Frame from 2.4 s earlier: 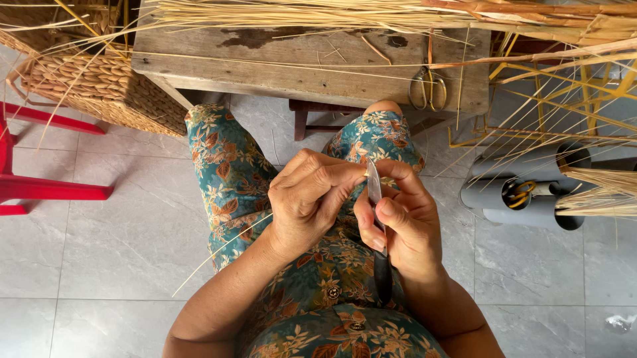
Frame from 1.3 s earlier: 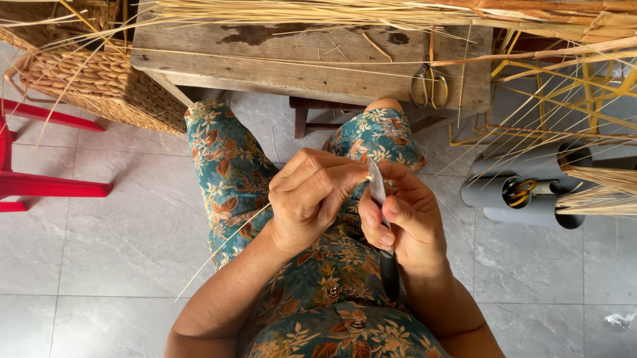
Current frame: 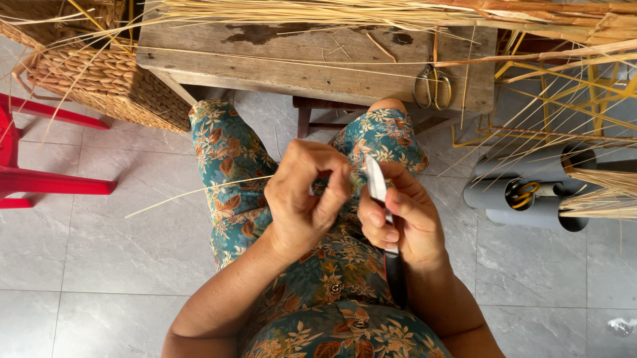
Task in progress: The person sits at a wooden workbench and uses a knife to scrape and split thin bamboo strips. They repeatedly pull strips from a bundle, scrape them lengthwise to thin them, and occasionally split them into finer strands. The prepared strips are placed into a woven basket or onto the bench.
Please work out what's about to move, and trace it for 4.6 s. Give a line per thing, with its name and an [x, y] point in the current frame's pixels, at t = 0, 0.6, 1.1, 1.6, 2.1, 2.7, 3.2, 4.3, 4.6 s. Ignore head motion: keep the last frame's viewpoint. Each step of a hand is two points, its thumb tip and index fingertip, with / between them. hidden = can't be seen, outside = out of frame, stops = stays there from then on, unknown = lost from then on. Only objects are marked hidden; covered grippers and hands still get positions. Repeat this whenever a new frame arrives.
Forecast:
knife with black and red handle: [388, 229] [373, 226] [407, 216] [489, 214] [576, 238] [558, 245] [464, 228] [443, 211] [450, 210]
long thin bamboo strip: [249, 180] [264, 178] [279, 146] [269, 129] [472, 79] [426, 119] [404, 185] [316, 216] [324, 220]
left hand: [350, 166]/[340, 166] [345, 155]/[342, 157] [277, 125]/[287, 133] [181, 107]/[190, 114] [276, 116]/[277, 118] [436, 155]/[458, 120] [400, 190]/[409, 176] [309, 224]/[316, 209] [316, 224]/[325, 210]
right hand: [399, 194]/[378, 168] [377, 193]/[362, 155] [423, 174]/[402, 144] [530, 173]/[511, 152] outside [619, 224]/[610, 193] [455, 210]/[471, 167] [439, 187]/[444, 169] [452, 183]/[458, 165]

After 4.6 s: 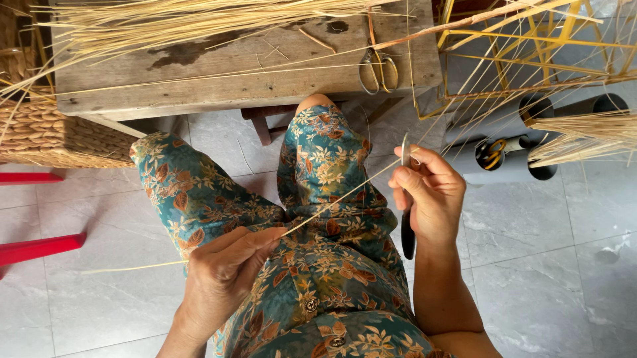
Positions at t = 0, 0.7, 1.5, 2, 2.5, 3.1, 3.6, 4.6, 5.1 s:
knife with black and red handle: [406, 197] [405, 208] [405, 191] [477, 178] [406, 202] [469, 192] [395, 185] [346, 178] [346, 178]
long thin bamboo strip: [279, 237] [254, 213] [220, 198] [197, 211] [288, 192] [300, 152] [210, 89] [263, 71] [263, 71]
left hand: [271, 243]/[276, 227] [254, 217]/[258, 204] [217, 209]/[222, 192] [209, 211]/[211, 197] [316, 198]/[321, 186] [204, 170]/[198, 164] [144, 113]/[148, 112] [231, 56]/[226, 46] [229, 53]/[223, 51]
right hand: [402, 170]/[405, 149] [400, 173]/[403, 138] [379, 158]/[383, 151] [455, 168]/[461, 169] [413, 170]/[402, 167] [506, 157]/[496, 160] [401, 146]/[390, 130] [335, 148]/[324, 142] [335, 147]/[322, 142]

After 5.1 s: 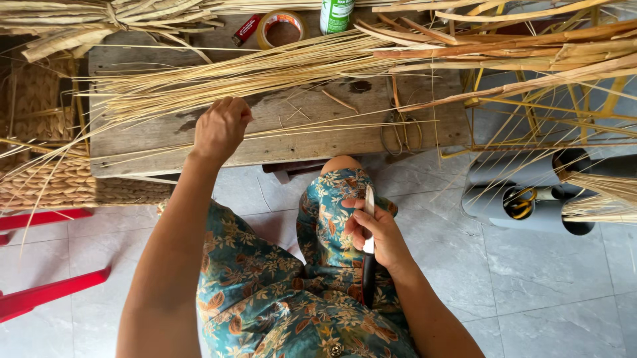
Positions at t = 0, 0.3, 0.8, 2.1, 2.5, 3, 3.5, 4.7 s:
knife with black and red handle: [369, 246] [367, 261] [337, 316] outside [405, 334] [351, 172] [327, 111] [324, 118]
scissors with brass handles: [399, 117] [399, 117] [399, 117] [399, 117] [399, 117] [399, 117] [399, 117] [461, 183]
thin bamboo strip, trimmed shorter: [274, 102] [250, 142] [295, 219] [326, 266] [284, 251] [284, 206] [272, 190] [304, 205]
left hand: [251, 114]/[245, 112] [218, 181]/[222, 175] [262, 283]/[268, 272] [277, 324]/[282, 316] [263, 311]/[265, 298] [280, 271]/[283, 269] [279, 264]/[282, 261] [288, 273]/[292, 268]
right hand: [358, 213]/[345, 205] [371, 218]/[344, 208] [328, 273]/[317, 236] [401, 264]/[406, 226] [392, 247]/[378, 222] [333, 131]/[333, 116] [322, 69]/[326, 47] [457, 196]/[455, 170]

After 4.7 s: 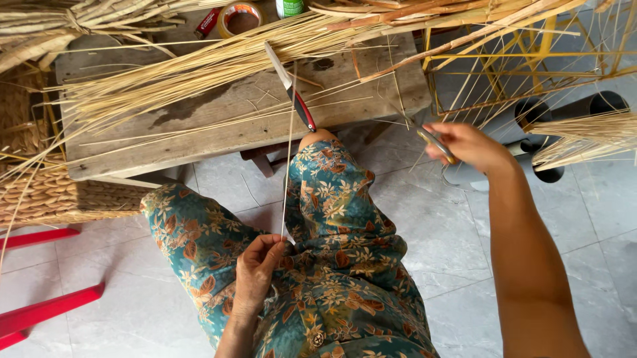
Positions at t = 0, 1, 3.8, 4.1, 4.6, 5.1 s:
knife with black and red handle: [291, 87] [291, 87] [384, 176] [328, 287] [313, 272] [389, 210]
scissors with brass handles: [430, 139] [469, 224] [354, 95] stops
thin bamboo strip, trimmed shorter: [287, 179] [341, 244] [258, 220] [284, 202] [327, 217] [323, 238]
left hand: [280, 245]/[283, 240] [309, 265]/[312, 257] [262, 274]/[263, 260] [262, 285]/[266, 275] [271, 296]/[273, 287] [260, 308]/[264, 299]
right hand: [427, 150]/[424, 130] [452, 239]/[451, 225] [384, 153]/[376, 154] [337, 265]/[318, 227] [317, 268]/[303, 243] [393, 196]/[395, 167]

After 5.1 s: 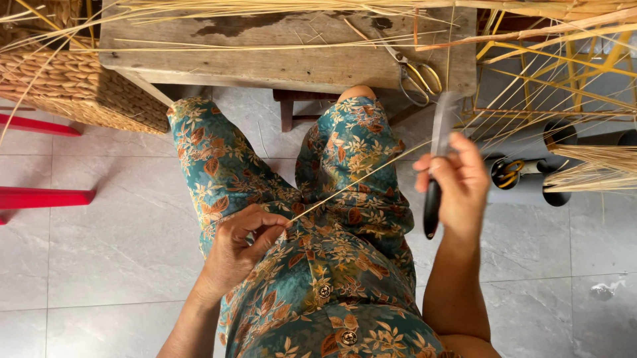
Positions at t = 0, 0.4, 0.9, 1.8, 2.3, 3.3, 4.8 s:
knife with black and red handle: [437, 167] [355, 215] [385, 181] [352, 223] [371, 202] [370, 198] [416, 190]
thin bamboo strip, trimmed shorter: [358, 181] [355, 156] [358, 172] [183, 163] [292, 177] [311, 214] [316, 211]
left hand: [280, 230]/[286, 223] [292, 212]/[299, 203] [295, 218]/[301, 210] [301, 179]/[301, 173] [289, 191]/[289, 173] [322, 208]/[327, 200] [326, 207]/[329, 199]
right hand: [437, 160]/[448, 133] [351, 216]/[343, 173] [379, 177]/[374, 158] [349, 220]/[332, 180] [375, 200]/[362, 164] [368, 194]/[356, 175] [402, 189]/[406, 176]

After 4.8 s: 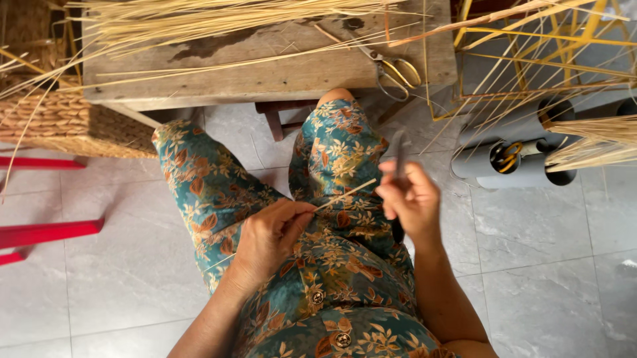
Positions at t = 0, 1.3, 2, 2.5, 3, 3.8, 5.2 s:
knife with black and red handle: [398, 187] [448, 135] [431, 140] [343, 152] [342, 150] [344, 152] [349, 151]
thin bamboo strip, trimmed shorter: [294, 222] [440, 62] [424, 54] stops
left hand: [307, 215]/[310, 207] [241, 185]/[243, 179] [222, 142]/[215, 126] [222, 47]/[219, 46] [226, 44]/[217, 38] [224, 34]/[218, 28] [184, 108]/[193, 105]
right hand: [384, 188]/[387, 174] [457, 109]/[456, 114] [437, 118]/[434, 111] [335, 133]/[331, 127] [332, 133]/[329, 128] [334, 132]/[331, 126] [348, 128]/[339, 115]

